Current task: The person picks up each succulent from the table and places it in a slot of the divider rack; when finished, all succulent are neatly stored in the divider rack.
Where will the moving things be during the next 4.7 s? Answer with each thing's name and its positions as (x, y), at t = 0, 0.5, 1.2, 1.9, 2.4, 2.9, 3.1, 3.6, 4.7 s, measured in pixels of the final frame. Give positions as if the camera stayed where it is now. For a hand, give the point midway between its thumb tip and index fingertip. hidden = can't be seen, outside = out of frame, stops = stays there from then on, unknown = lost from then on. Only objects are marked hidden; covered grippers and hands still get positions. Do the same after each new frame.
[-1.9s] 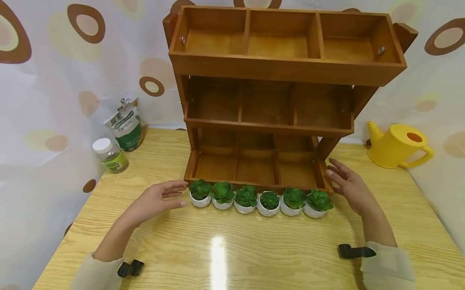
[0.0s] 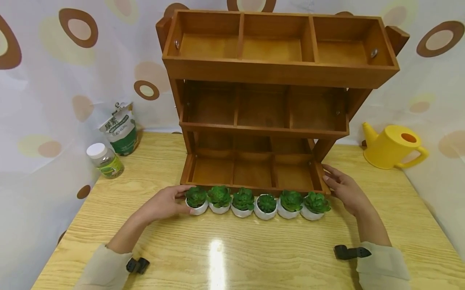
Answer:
green succulent in white pot: (196, 201) (196, 201) (190, 194) (185, 174) (193, 162) (200, 156) (204, 156) (210, 160) (216, 167)
left hand: (204, 196) (205, 197) (197, 192) (192, 172) (200, 161) (207, 156) (212, 156) (217, 158) (223, 164)

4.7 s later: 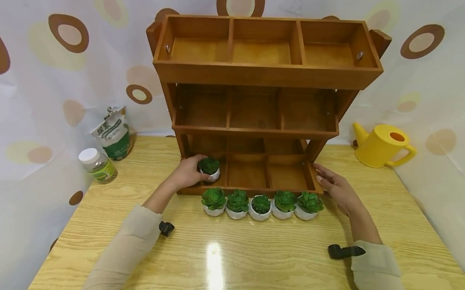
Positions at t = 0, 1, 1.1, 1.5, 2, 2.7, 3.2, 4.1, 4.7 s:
green succulent in white pot: (214, 201) (214, 201) (214, 201) (214, 201) (214, 201) (214, 201) (213, 203) (210, 194) (223, 177)
left hand: (217, 166) (198, 180) (197, 185) (200, 197) (207, 199) (217, 198) (221, 201) (216, 192) (228, 175)

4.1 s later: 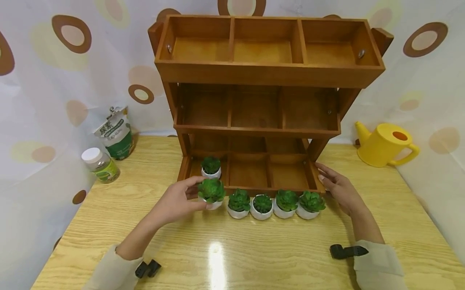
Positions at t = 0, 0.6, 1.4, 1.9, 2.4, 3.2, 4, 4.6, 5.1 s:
green succulent in white pot: (211, 193) (225, 177) (236, 170) (239, 165) (245, 163) (252, 168) stops
left hand: (217, 191) (229, 175) (240, 169) (242, 164) (248, 162) (255, 165) stops

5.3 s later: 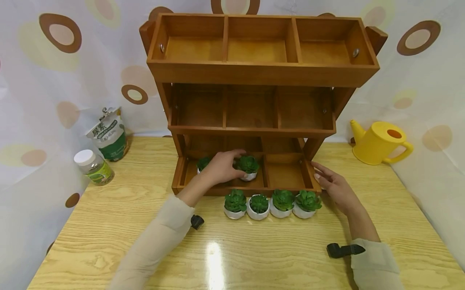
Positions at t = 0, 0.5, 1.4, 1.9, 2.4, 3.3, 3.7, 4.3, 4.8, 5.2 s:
green succulent in white pot: (235, 204) (235, 204) (235, 204) (235, 204) (235, 204) (235, 206) (234, 206) (230, 195) (233, 187) (236, 179)
left hand: (251, 163) (235, 171) (224, 199) (230, 202) (237, 200) (241, 202) (239, 202) (234, 192) (237, 184) (240, 177)

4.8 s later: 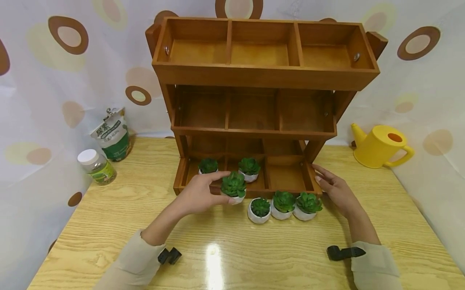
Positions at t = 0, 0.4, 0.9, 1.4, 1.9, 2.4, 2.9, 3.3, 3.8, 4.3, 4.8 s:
green succulent in white pot: (234, 188) (237, 180) (245, 175) (250, 170) (256, 166) (270, 167) (287, 171) (296, 175) (298, 174) (297, 176) (293, 176)
left hand: (239, 185) (242, 178) (248, 174) (254, 168) (260, 164) (273, 165) (291, 169) (299, 172) (301, 170) (299, 173) (297, 172)

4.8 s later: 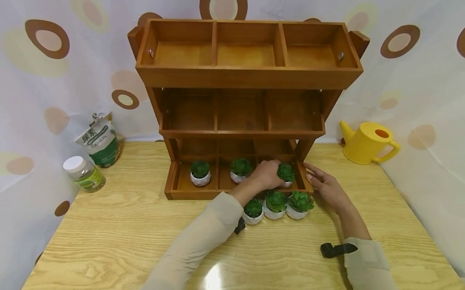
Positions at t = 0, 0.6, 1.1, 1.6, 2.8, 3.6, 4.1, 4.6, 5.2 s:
left hand: (288, 171) (285, 164) (272, 169) (254, 182) (248, 202) (258, 204) stops

